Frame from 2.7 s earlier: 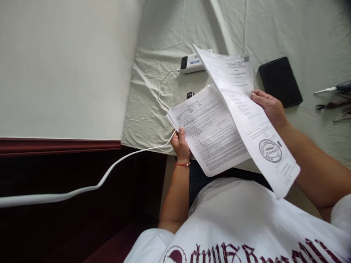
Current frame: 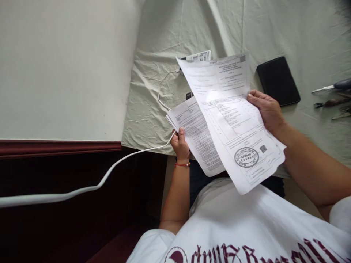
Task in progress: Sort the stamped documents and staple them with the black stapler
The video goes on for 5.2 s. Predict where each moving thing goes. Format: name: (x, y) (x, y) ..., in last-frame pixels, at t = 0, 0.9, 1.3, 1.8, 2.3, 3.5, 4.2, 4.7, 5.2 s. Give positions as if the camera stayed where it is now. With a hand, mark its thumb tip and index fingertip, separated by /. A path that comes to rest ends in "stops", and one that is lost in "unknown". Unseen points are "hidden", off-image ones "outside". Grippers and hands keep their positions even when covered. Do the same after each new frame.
stamped documents: (231, 118) (216, 126) (218, 126) (218, 128) (217, 128) (221, 127) (244, 111) (251, 117) (250, 117)
stack of printed text pages: (196, 135) (178, 124) (179, 124) (180, 125) (180, 127) (195, 153) (207, 135) stops
right hand: (244, 97)/(248, 96) (229, 109)/(232, 106) (229, 110)/(232, 108) (229, 112)/(229, 108) (229, 113)/(233, 115) (229, 112)/(232, 110) (250, 95)/(248, 87) stops

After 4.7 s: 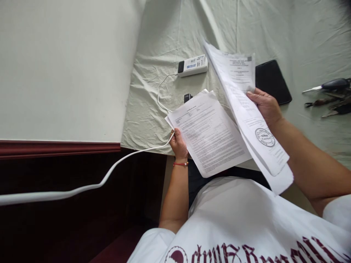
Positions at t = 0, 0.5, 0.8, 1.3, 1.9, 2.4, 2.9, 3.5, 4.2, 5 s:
stamped documents: (247, 115) (245, 115) (247, 115) (245, 115) (244, 115) (234, 115) (229, 115) (225, 113) (217, 123) (217, 121)
stack of printed text pages: (208, 134) (208, 134) (209, 134) (208, 134) (207, 134) (200, 135) (195, 135) (189, 134) (184, 141) (182, 132)
right hand: (245, 95)/(242, 87) (244, 95)/(242, 89) (245, 94)/(243, 90) (244, 94)/(242, 87) (244, 94)/(241, 87) (244, 95)/(240, 87) (243, 95)/(240, 87) (242, 96)/(240, 88) (228, 110)/(229, 108) (228, 106)/(230, 108)

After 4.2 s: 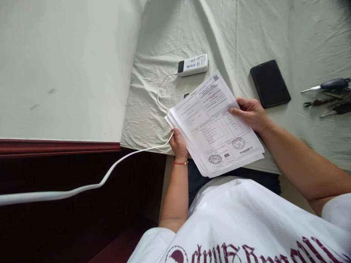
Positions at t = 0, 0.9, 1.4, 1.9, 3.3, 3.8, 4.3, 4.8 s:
stamped documents: (217, 123) (217, 121) (216, 117) (225, 105) (223, 109) (218, 119) (215, 125) (216, 129)
stack of printed text pages: (184, 140) (181, 132) (191, 137) (201, 143) (199, 143) hidden hidden hidden
right hand: (227, 110)/(228, 108) (227, 106)/(229, 107) (232, 101)/(237, 104) (244, 93)/(248, 95) (240, 95)/(246, 97) (231, 104)/(238, 105) (229, 108)/(234, 109) (226, 111)/(230, 112)

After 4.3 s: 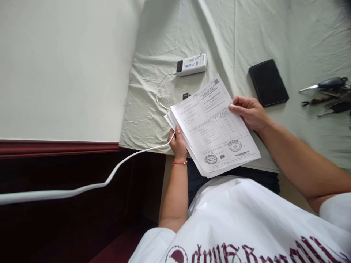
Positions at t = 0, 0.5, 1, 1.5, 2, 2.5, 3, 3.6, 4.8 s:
stamped documents: (214, 124) (215, 128) (215, 128) (214, 131) (214, 134) (213, 133) (211, 127) (216, 130) (212, 83)
right hand: (227, 107)/(233, 108) (225, 110)/(229, 111) (225, 112)/(228, 113) (230, 106)/(228, 103) (228, 108)/(223, 107) (227, 108)/(224, 104) (220, 117)/(225, 117) (225, 116)/(224, 114) (221, 111)/(215, 88)

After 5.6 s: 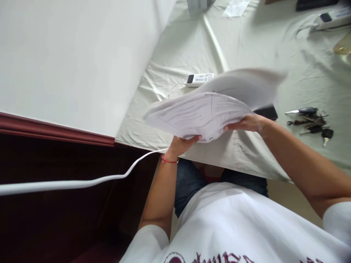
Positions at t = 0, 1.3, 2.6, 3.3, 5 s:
stamped documents: (211, 111) (225, 145) (230, 150) (230, 150) (224, 149)
left hand: (203, 137)/(196, 125) (187, 125)/(192, 120) (195, 125)/(196, 128) (198, 124)/(195, 129) (196, 129)/(195, 133)
right hand: (225, 130)/(214, 117) (240, 143)/(235, 147) (236, 137)/(237, 145) (234, 133)/(236, 138) (179, 102)/(180, 99)

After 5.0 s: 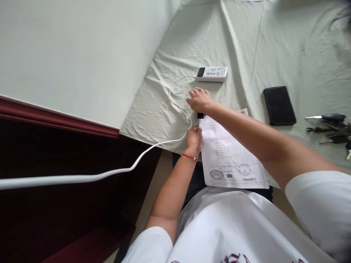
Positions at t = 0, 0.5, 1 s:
right hand: (186, 98)/(188, 94) (188, 101)/(187, 104) (187, 101)/(189, 102)

